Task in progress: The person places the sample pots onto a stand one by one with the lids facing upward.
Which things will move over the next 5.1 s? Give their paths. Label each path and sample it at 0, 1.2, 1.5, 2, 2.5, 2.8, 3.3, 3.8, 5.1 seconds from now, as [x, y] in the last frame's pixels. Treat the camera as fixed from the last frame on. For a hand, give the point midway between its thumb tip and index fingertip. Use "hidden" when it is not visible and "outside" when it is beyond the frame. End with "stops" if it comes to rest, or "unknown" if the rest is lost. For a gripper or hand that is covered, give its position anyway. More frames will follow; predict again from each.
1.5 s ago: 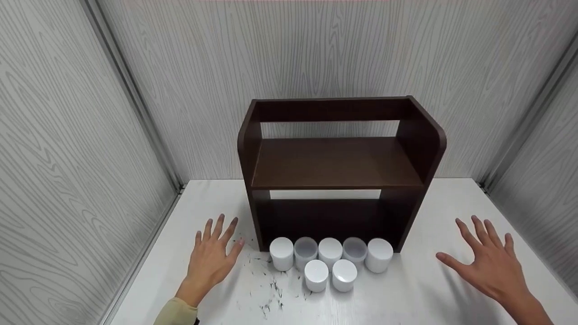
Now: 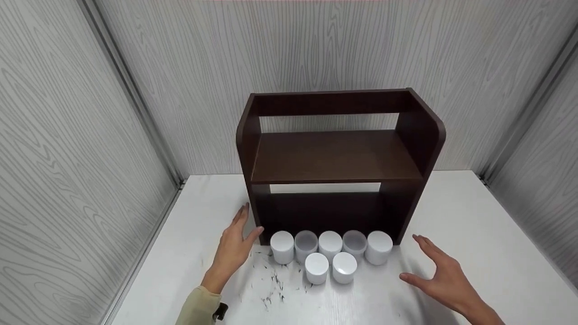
white lidded sample pot: [378, 247] [378, 247] [378, 247] [378, 247] [379, 248] [380, 248] [380, 248] [381, 249] [380, 226]
left hand: [250, 211] [255, 199] [255, 198] stops
right hand: [402, 249] [382, 237] [379, 237] [378, 236] [379, 237] [379, 237] [379, 238] [380, 239] [380, 215]

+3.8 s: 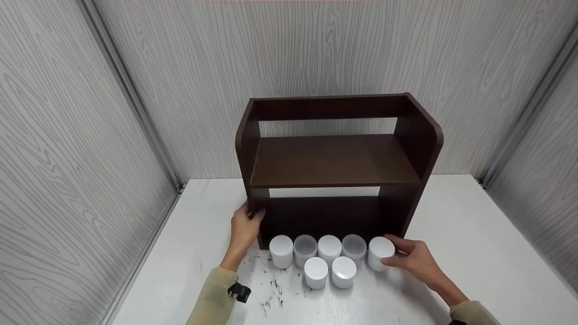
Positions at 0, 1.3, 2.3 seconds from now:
white lidded sample pot: [380, 253] [379, 230] [348, 172]
right hand: [379, 243] [379, 219] [349, 158]

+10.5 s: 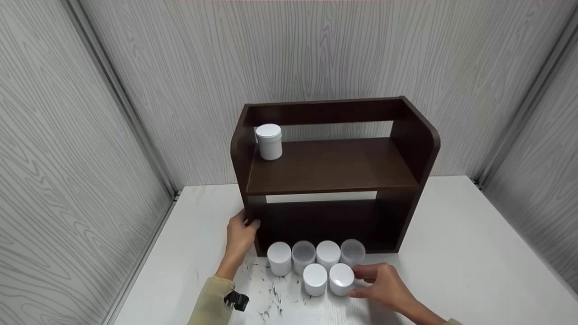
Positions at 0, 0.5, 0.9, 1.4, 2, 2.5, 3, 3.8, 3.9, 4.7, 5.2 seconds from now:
white lidded sample pot: [340, 279] [340, 279] [340, 279] [344, 282] [344, 283] [344, 284] [344, 285] [344, 285] [345, 285] [348, 274] [351, 263]
right hand: [344, 276] [339, 273] [337, 273] [341, 275] [343, 273] [343, 274] [341, 276] [342, 275] [342, 275] [346, 265] [348, 255]

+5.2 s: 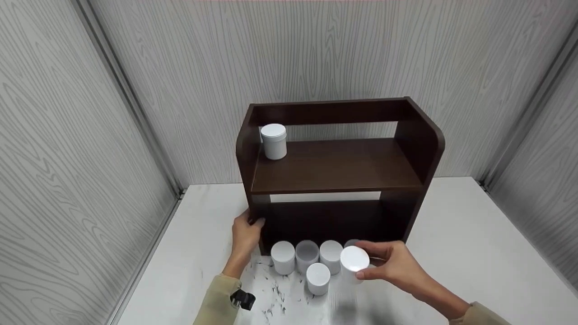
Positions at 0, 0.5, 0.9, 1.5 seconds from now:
white lidded sample pot: [354, 263] [351, 244] [347, 232] [334, 206]
right hand: [351, 255] [348, 235] [345, 221] [331, 195]

